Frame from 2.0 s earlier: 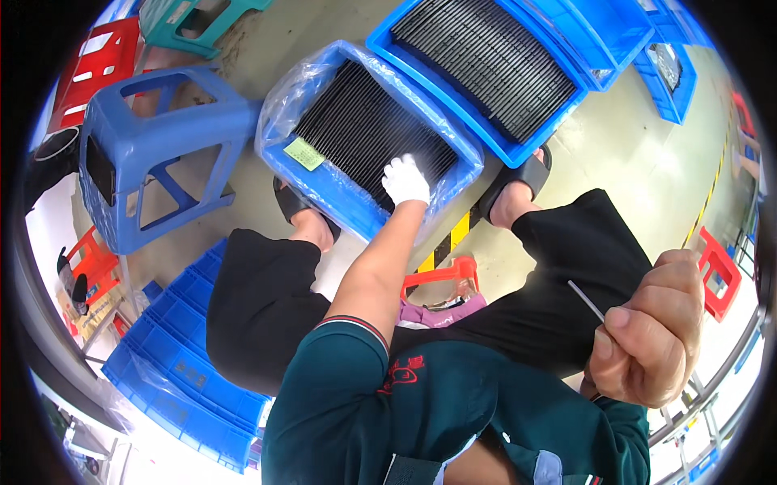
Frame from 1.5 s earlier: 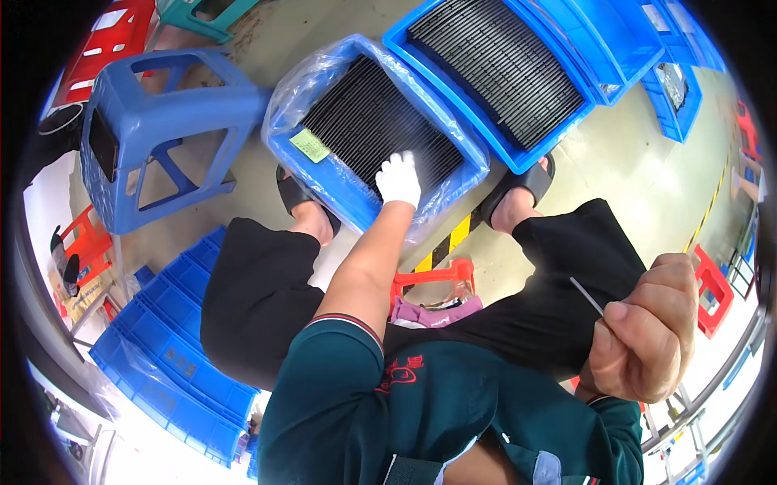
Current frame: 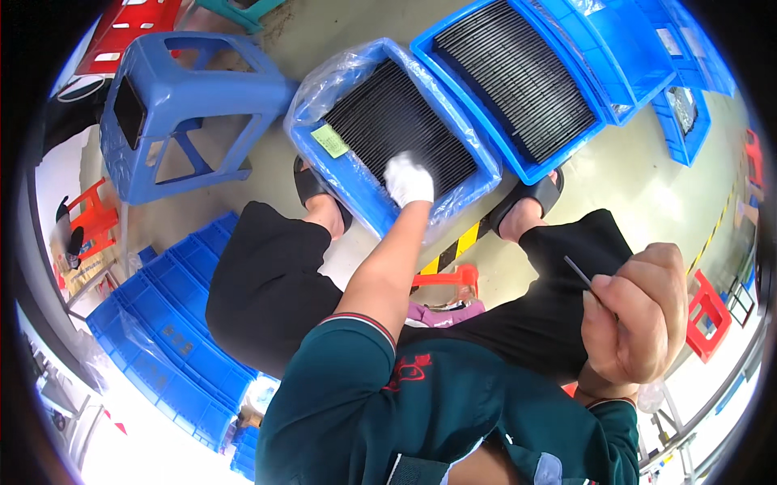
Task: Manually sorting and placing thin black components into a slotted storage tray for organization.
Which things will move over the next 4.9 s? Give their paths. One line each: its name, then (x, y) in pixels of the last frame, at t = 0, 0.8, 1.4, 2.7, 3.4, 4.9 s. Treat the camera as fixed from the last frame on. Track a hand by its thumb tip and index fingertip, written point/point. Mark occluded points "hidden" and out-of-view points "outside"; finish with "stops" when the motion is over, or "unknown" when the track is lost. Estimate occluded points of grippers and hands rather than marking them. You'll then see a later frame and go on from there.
thin metal pin tool: (580, 274) hidden hidden hidden (645, 314) hidden
bundle of thin black rods: hidden hidden (533, 94) (534, 113) (522, 110) (279, 151)
left hand: (417, 167)/(406, 156) (405, 132)/(391, 126) (525, 114)/(522, 85) (546, 105)/(549, 113) (506, 62)/(520, 68) (221, 104)/(239, 30)
right hand: (584, 287)/(607, 277) (563, 386)/(576, 376) (591, 340)/(607, 332) (625, 353)/(635, 333) (650, 320)/(660, 312) (517, 101)/(489, 88)

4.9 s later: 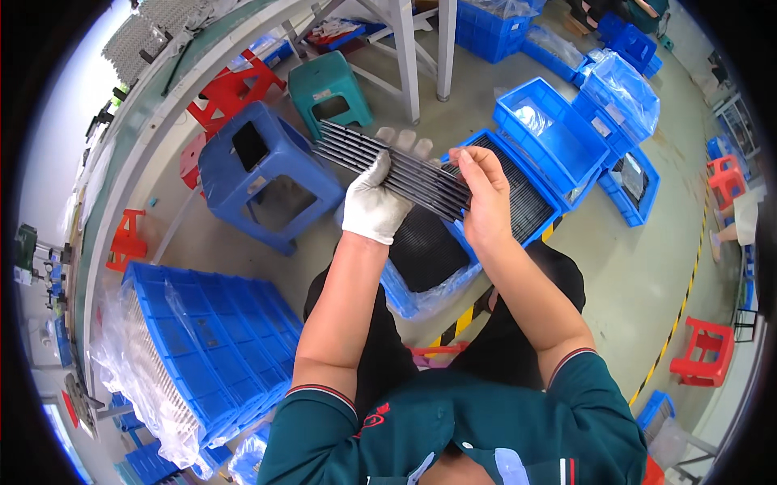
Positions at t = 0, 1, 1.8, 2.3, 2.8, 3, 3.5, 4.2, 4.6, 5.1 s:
thin metal pin tool: hidden (449, 180) hidden hidden hidden hidden (406, 234) (411, 230) (402, 237) (402, 231)
bundle of thin black rods: (395, 170) (355, 187) (345, 188) (351, 186) (350, 187) (351, 186) (341, 186) stops
left hand: (377, 148)/(388, 127) (344, 165)/(352, 148) (333, 167)/(339, 148) unknown
right hand: (466, 155)/(459, 153) (466, 174)/(456, 169) (416, 212)/(414, 221) (415, 220)/(423, 221) (419, 212)/(431, 218) (419, 214)/(435, 218) (420, 213)/(419, 223) (417, 222)/(424, 225) (413, 222)/(413, 230) (411, 226)/(414, 227)

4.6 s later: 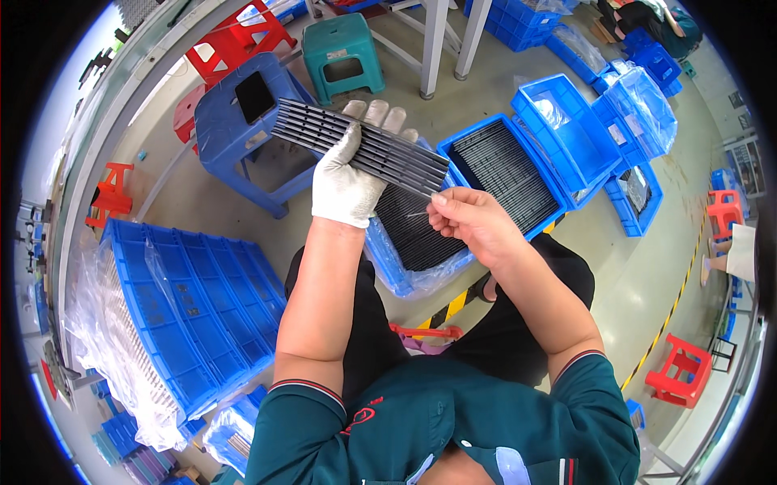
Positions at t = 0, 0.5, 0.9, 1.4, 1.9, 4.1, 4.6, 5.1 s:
bundle of thin black rods: (361, 147) (363, 148) (361, 149) (367, 146) (382, 147) (375, 163) (373, 163) (365, 159)
left hand: (351, 123)/(361, 106) (355, 126)/(359, 107) (357, 128)/(356, 108) (357, 126)/(352, 106) (373, 127)/(371, 106) (376, 140)/(379, 133) (375, 139)/(379, 131) (361, 136)/(364, 128)
right hand: (436, 199)/(432, 208) (432, 203)/(434, 204) (432, 201)/(438, 201) (406, 213)/(398, 204) (399, 209)/(394, 212) (449, 179)/(455, 175) (439, 184)/(440, 177) (442, 169)/(449, 163)

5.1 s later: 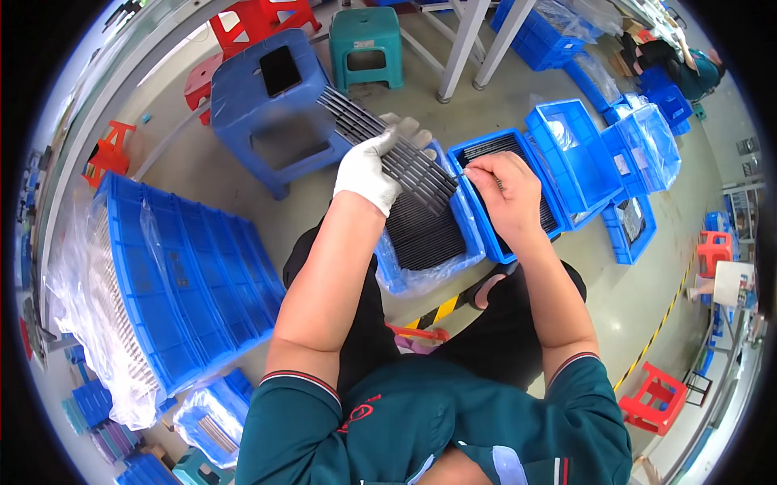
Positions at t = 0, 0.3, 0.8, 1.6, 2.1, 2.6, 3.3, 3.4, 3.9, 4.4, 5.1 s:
right hand: (469, 171)/(476, 166) (465, 172)/(472, 167) (459, 181)/(467, 178) (459, 181)/(467, 179) (460, 183)/(468, 180) (458, 187)/(466, 183) (451, 196)/(455, 190) (455, 193)/(461, 187) (457, 184)/(466, 182) (451, 192)/(457, 187) (457, 186)/(461, 181)

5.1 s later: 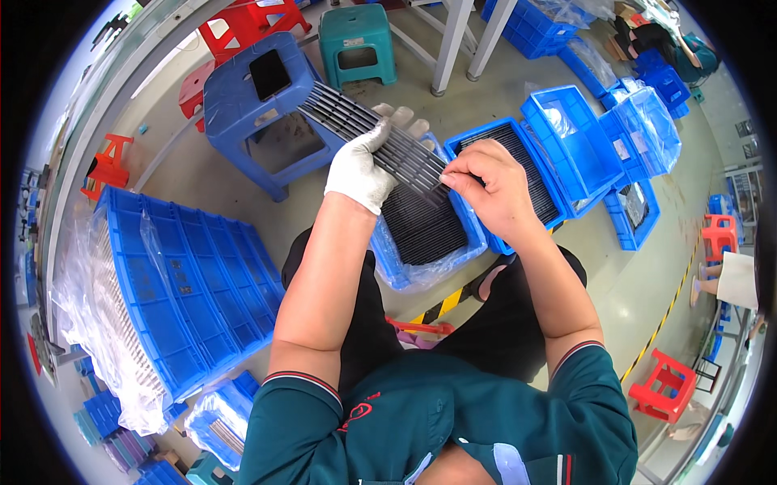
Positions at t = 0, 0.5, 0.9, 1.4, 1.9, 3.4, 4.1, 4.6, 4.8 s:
thin metal pin tool: hidden hidden hidden hidden (512, 175) (559, 212) (547, 211) stops
bundle of thin black rods: (376, 143) (381, 142) (374, 139) (386, 151) (395, 199) (416, 218) hidden hidden hidden
left hand: (383, 119)/(387, 109) (387, 120)/(389, 110) (382, 118)/(385, 109) (393, 129)/(396, 120) (413, 182)/(409, 191) (429, 238)/(420, 219) (433, 250)/(429, 234) (436, 248)/(436, 235) (439, 255)/(443, 247)
right hand: (449, 179)/(453, 173) (452, 173)/(457, 169) (444, 185)/(446, 179) (453, 189)/(459, 183) (525, 168)/(527, 164) (567, 222)/(569, 206) (554, 220)/(558, 203) (554, 222)/(558, 203) (558, 224)/(558, 206)

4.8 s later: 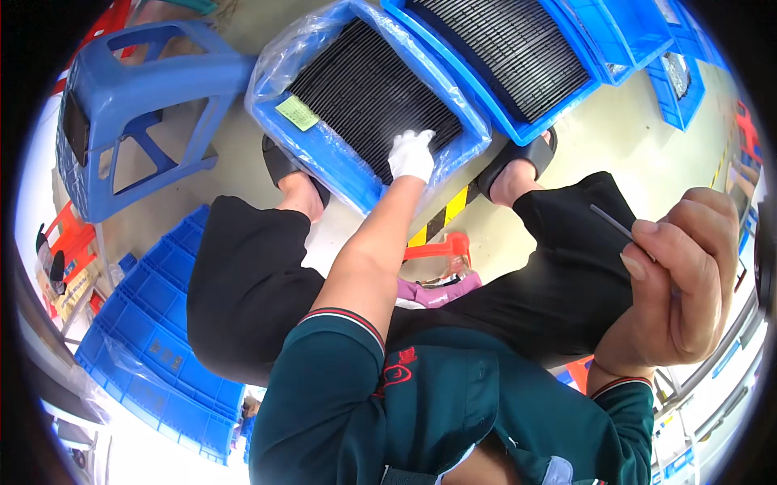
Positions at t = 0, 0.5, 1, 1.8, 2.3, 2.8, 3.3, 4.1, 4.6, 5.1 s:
thin metal pin tool: (614, 223) (600, 219) (591, 208) (582, 223) (586, 224) (605, 228) (657, 229) hidden hidden hidden
left hand: (427, 148)/(430, 135) (432, 152)/(439, 145) (438, 149)/(435, 145) (370, 146)/(378, 163) (398, 163)/(391, 167) (436, 152)/(428, 134) (354, 156)/(352, 162) (370, 121)/(359, 129) (506, 60)/(495, 31) (500, 28)/(493, 19)
right hand: (632, 245)/(647, 223) (617, 239)/(635, 218) (596, 235)/(625, 206) (594, 245)/(618, 223) (597, 246)/(621, 225) (615, 252)/(644, 230) (666, 239)/(689, 238) (571, 341)/(578, 332) (581, 325)/(586, 313) (602, 322)/(607, 308)

